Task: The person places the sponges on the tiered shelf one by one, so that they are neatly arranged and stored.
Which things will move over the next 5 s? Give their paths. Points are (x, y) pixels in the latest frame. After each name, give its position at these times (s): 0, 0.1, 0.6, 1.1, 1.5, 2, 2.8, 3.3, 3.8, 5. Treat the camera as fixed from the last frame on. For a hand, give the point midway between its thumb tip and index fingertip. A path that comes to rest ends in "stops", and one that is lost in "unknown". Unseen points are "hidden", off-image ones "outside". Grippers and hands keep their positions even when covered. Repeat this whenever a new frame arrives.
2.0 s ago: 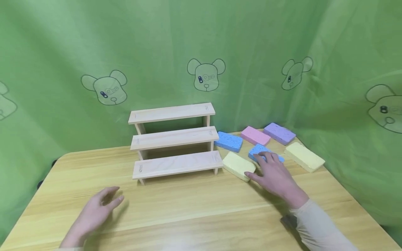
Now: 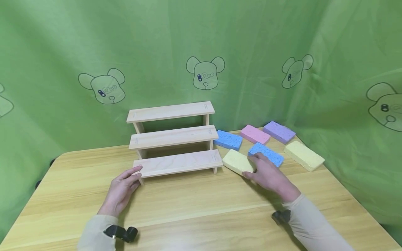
yellow sponge: (239, 163) (239, 162) (241, 159) (243, 154) (245, 148) (243, 144) (238, 139) (232, 135) (222, 133) (199, 124)
right hand: (255, 163) (255, 162) (257, 159) (260, 154) (262, 148) (261, 144) (257, 141) (250, 136) (240, 134) (218, 124)

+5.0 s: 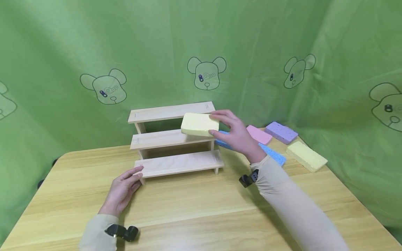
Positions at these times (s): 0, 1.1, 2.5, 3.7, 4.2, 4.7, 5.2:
yellow sponge: (200, 125) (184, 118) (167, 111) (159, 112) stops
right hand: (220, 125) (204, 117) (186, 109) (177, 109) (178, 109) (187, 106) (200, 111)

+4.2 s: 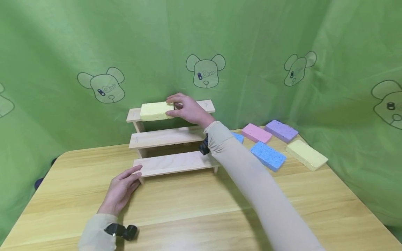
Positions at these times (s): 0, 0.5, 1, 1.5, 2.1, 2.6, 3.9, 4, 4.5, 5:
right hand: (177, 108) (186, 105) (199, 109) (209, 115) (226, 126) (239, 136) (279, 154) (281, 154) (284, 158) (283, 159)

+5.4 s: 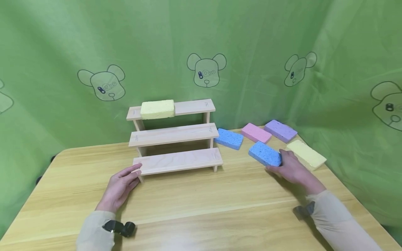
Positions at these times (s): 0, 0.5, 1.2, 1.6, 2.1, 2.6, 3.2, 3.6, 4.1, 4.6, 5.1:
blue sponge: (266, 154) (267, 155) (266, 152) (263, 149) (258, 146) (255, 145) (251, 139) (250, 135) (246, 132) (238, 127) (231, 123)
right hand: (282, 158) (283, 158) (285, 154) (281, 150) (276, 147) (275, 145) (271, 139) (269, 136) (265, 132) (258, 126) (252, 122)

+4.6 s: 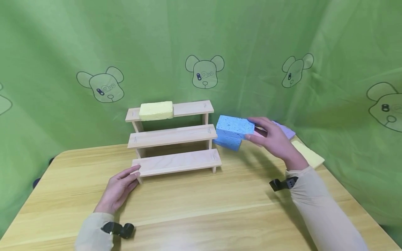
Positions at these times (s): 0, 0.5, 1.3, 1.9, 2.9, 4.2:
blue sponge: (235, 128) (228, 123) (218, 119) (211, 117) (201, 109) (195, 105)
right hand: (256, 127) (250, 123) (239, 117) (232, 115) (221, 106) (214, 102)

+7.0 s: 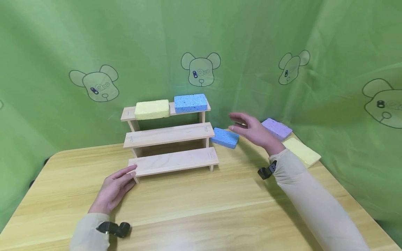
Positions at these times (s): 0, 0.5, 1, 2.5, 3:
right hand: (239, 121) (243, 127) (243, 131) (242, 136) (241, 137)

